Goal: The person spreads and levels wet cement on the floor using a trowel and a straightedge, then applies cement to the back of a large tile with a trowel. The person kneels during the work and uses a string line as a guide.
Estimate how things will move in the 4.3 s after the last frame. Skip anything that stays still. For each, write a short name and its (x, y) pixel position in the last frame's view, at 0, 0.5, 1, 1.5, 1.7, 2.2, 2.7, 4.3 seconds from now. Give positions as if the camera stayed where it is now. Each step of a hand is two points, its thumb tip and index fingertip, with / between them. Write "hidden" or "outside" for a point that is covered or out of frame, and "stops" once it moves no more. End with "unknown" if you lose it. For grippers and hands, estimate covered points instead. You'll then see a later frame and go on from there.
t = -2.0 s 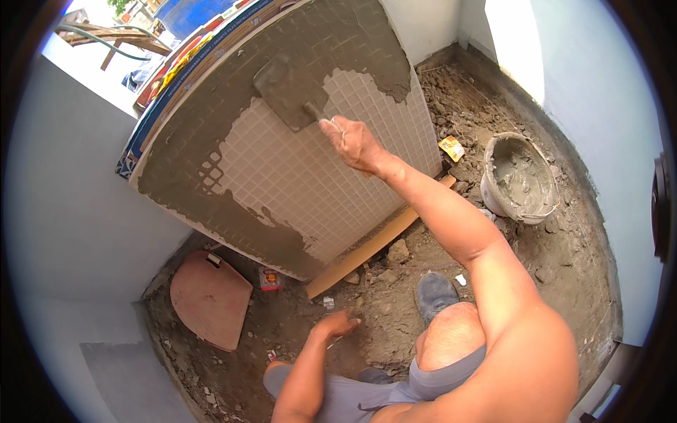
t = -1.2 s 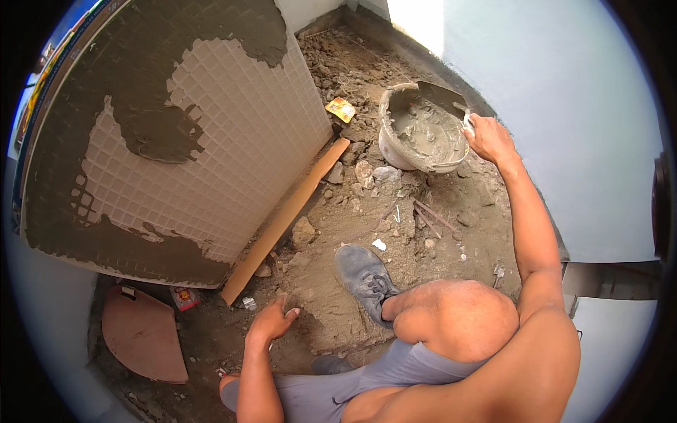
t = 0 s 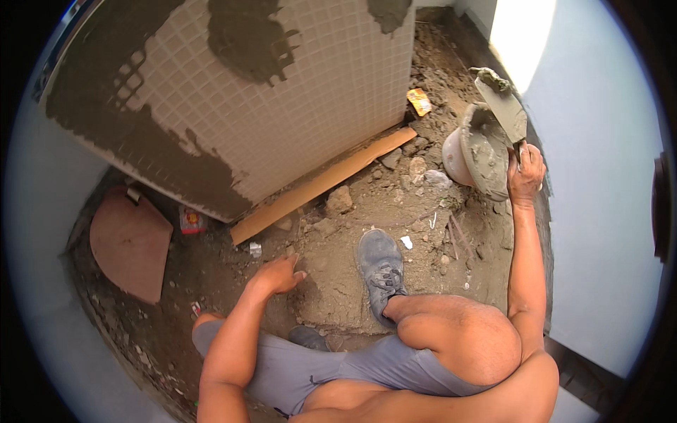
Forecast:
metal cement trowel: (507, 112) (309, 187) (258, 137) (230, 108) (271, 188) (264, 121) (226, 109) hidden
left hand: (303, 276)/(293, 257) (297, 280)/(284, 262) (297, 283)/(285, 266) (298, 281)/(285, 267) (296, 282)/(286, 272) (300, 281)/(287, 266) (300, 276)/(289, 264) (483, 354)/(458, 331)
right hand: (513, 152)/(522, 140) (348, 194)/(340, 181) (299, 148)/(306, 136) (281, 136)/(279, 122) (307, 195)/(303, 183) (305, 149)/(302, 133) (273, 122)/(271, 107) (503, 388)/(497, 390)

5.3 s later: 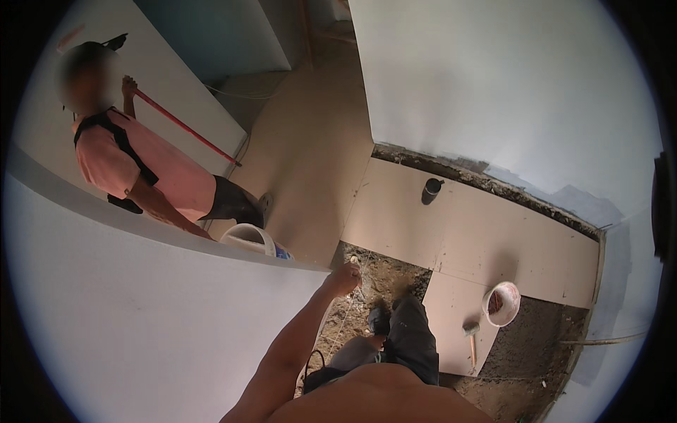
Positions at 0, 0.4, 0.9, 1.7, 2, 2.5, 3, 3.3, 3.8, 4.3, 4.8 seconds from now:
left hand: (357, 284)/(356, 284) (352, 250)/(340, 244) (334, 213)/(329, 220) (294, 131)/(291, 137) (266, 98)/(268, 103) (238, 94)/(240, 99) (239, 76)/(241, 82) (246, 82)/(246, 87) (243, 79)/(243, 85) (231, 72)/(233, 80) (211, 98)/(214, 104)
right hand: (441, 359)/(435, 364) (478, 295)/(476, 297) (427, 207)/(428, 212) (383, 134)/(385, 140) (354, 101)/(359, 106) (318, 101)/(322, 106) (299, 106)/(300, 111) (300, 35)/(299, 38) (311, 5)/(311, 5) (256, 50)/(257, 50) (235, 57)/(235, 57)

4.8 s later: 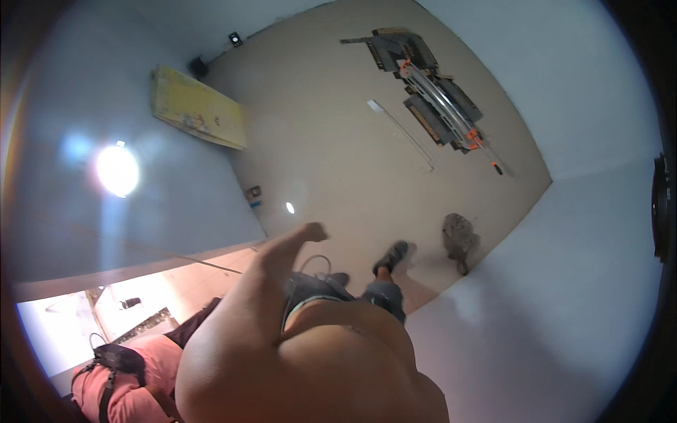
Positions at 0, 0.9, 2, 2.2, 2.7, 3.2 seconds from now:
left hand: (330, 239)/(319, 237) (300, 169)/(299, 177) (241, 60)/(238, 73) (242, 49)/(239, 61) (282, 29)/(283, 39) (277, 28)/(277, 37)
right hand: (415, 328)/(415, 329) (440, 143)/(438, 147) (290, 20)/(293, 23) (270, 28)/(272, 28) (233, 37)/(232, 36) (236, 37)/(236, 36)

